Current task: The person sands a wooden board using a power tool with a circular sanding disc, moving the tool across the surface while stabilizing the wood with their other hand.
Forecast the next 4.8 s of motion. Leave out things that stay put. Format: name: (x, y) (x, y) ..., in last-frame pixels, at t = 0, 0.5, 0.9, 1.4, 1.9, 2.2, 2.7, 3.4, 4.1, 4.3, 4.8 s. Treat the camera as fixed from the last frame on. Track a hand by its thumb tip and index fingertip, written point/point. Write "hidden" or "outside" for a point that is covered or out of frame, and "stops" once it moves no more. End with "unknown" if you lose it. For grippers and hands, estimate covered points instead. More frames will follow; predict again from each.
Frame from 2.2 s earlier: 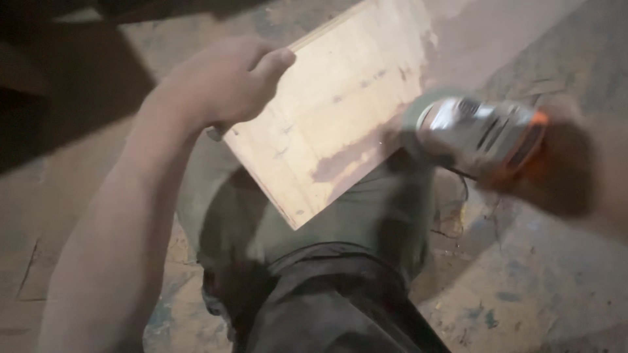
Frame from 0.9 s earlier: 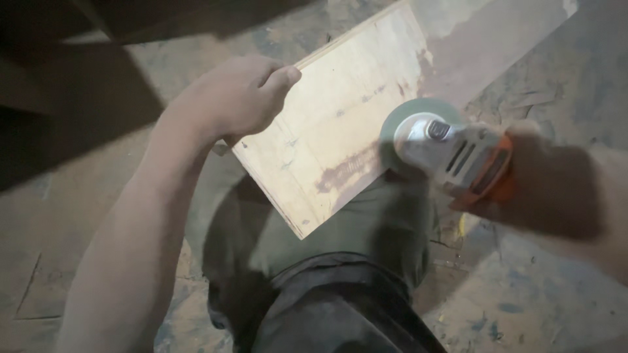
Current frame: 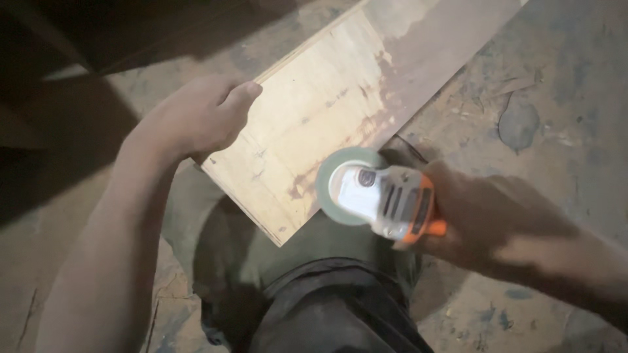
orange and silver angle grinder with sanding disc: (385, 198) (402, 194) (415, 184) (468, 114) (431, 161) (469, 125) (406, 187) (424, 178) (352, 226) (404, 162) (350, 214)
left hand: (252, 86)/(244, 104) (255, 80)/(243, 105) (264, 74)/(253, 94) (259, 82)/(250, 101) (256, 82)/(246, 104) (260, 78)/(249, 101) (256, 81)/(247, 104) (255, 91)/(238, 118) (254, 71)/(246, 94) (252, 75)/(242, 106) (243, 86)/(241, 109)
right hand: (427, 186)/(436, 164) (427, 162)/(445, 140) (400, 198)/(417, 174) (431, 162)/(460, 138) (422, 208)/(445, 172) (454, 163)/(481, 139) (418, 223)/(422, 202) (440, 211)/(453, 188) (375, 245)/(373, 225) (416, 186)/(420, 171) (382, 251)/(382, 224)

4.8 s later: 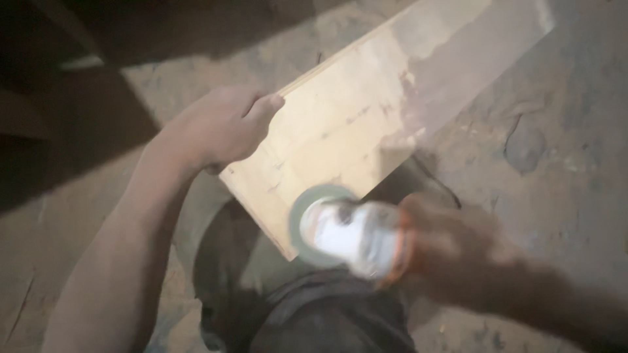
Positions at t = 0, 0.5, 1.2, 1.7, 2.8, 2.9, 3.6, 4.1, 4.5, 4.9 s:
orange and silver angle grinder with sanding disc: (358, 235) (396, 206) (421, 207) (405, 232) (404, 212) (426, 191) (498, 144) (451, 198) (373, 237) (413, 222)
left hand: (271, 99)/(264, 119) (271, 100)/(261, 119) (274, 94)/(267, 113) (283, 98)/(268, 116) (289, 101)/(271, 119) (291, 101)/(271, 118) (297, 97)/(273, 124) (300, 98)/(278, 120) (296, 99)/(273, 122) (304, 96)/(283, 114)
right hand: (388, 276)/(390, 249) (429, 259)/(410, 236) (424, 260)/(428, 230) (425, 295)/(421, 266) (434, 241)/(424, 221) (445, 237)/(455, 207) (471, 181)/(474, 183) (436, 237)/(445, 222) (413, 254)/(420, 251) (412, 241)/(423, 220)

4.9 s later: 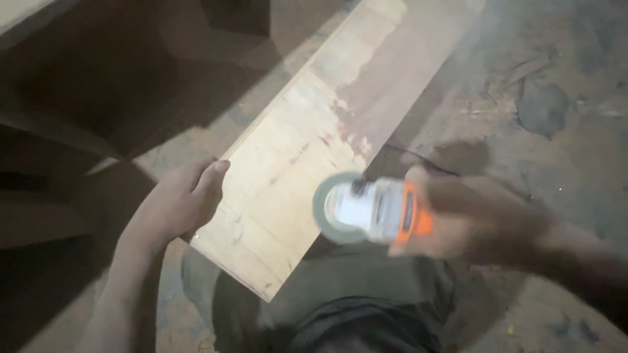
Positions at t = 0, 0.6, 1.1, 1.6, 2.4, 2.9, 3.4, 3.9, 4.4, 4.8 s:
orange and silver angle grinder with sanding disc: (378, 210) (337, 250) (477, 118) (479, 260) (468, 272) (301, 254) (292, 219) (277, 165) (273, 197) (396, 64)
left hand: (221, 162)/(221, 181) (225, 160)/(226, 179) (246, 174)/(228, 158) (359, 238)/(344, 172) (325, 330)/(267, 275) (123, 286)/(109, 251) (106, 289)/(118, 260) (110, 285)/(121, 259) (130, 256)/(139, 231) (221, 234)/(173, 195)
right hand: (381, 230)/(389, 201) (358, 282)/(382, 232) (466, 145)/(499, 137) (524, 274)/(485, 249) (511, 281)/(463, 271) (314, 318)/(316, 285) (321, 259)/(306, 230) (291, 209)/(304, 188) (290, 239)/(299, 209) (393, 95)/(397, 85)

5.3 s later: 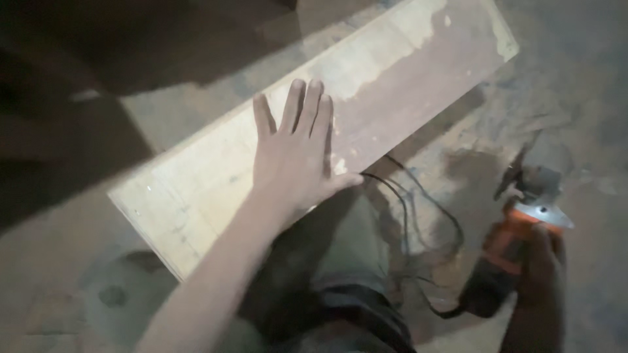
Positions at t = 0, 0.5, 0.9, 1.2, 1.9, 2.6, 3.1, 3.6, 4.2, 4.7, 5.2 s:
orange and silver angle grinder with sanding disc: (518, 235) (427, 208) (427, 215) (389, 257) (449, 163) (397, 219) (375, 234) (370, 203) (362, 174) (410, 172) (415, 137)
left hand: (357, 182)/(322, 95) (314, 107)/(262, 84) (304, 110)/(272, 137) (300, 111)/(268, 132) (288, 107)/(269, 130) (276, 106)/(265, 130) (274, 104)/(264, 129) (270, 106)/(266, 136) (267, 107)/(269, 133) (267, 104)/(267, 131) (269, 103)/(267, 128)
right hand: (539, 225)/(516, 216) (433, 239)/(443, 222) (436, 261)/(469, 225) (412, 293)/(433, 249) (442, 211)/(463, 177) (436, 247)/(446, 203) (417, 229)/(402, 208) (420, 225)/(393, 194) (389, 214)/(387, 173) (442, 217)/(422, 193) (429, 191)/(403, 169)

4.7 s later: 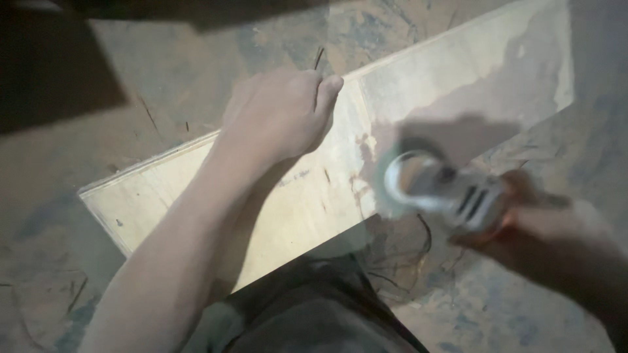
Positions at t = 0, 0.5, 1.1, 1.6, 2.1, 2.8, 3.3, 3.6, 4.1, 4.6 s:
orange and silver angle grinder with sanding disc: (449, 194) (481, 166) (472, 147) (455, 156) (474, 158) (437, 186) (555, 132) (490, 164) (553, 120) (428, 179)
left hand: (333, 79)/(315, 107) (335, 76)/(315, 103) (343, 65)/(323, 108) (351, 57)/(330, 97) (342, 56)/(323, 92) (336, 59)/(332, 85) (347, 68)/(334, 86) (345, 69)/(342, 87) (346, 67)/(327, 99) (348, 63)/(327, 97)
right hand: (469, 254)/(454, 220) (473, 229)/(454, 197) (453, 213)/(451, 173) (462, 212)/(458, 166) (467, 210)/(477, 166) (438, 223)/(446, 195) (525, 169)/(518, 142) (481, 217)/(499, 197) (529, 155)/(521, 139) (454, 202)/(459, 176)

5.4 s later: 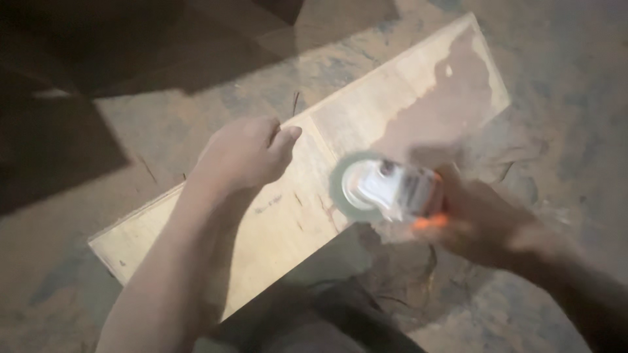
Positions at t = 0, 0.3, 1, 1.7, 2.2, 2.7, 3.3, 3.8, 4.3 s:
orange and silver angle grinder with sanding disc: (394, 192) (402, 196) (394, 224) (404, 228) (409, 188) (429, 172) (401, 239) (393, 262) (391, 265)
right hand: (401, 225)/(416, 190) (414, 229)/(437, 195) (417, 227)/(403, 197) (429, 264)/(436, 195) (427, 239)/(446, 196) (428, 224)/(437, 189) (421, 289)/(412, 263) (408, 295)/(424, 249) (407, 298)/(426, 262)

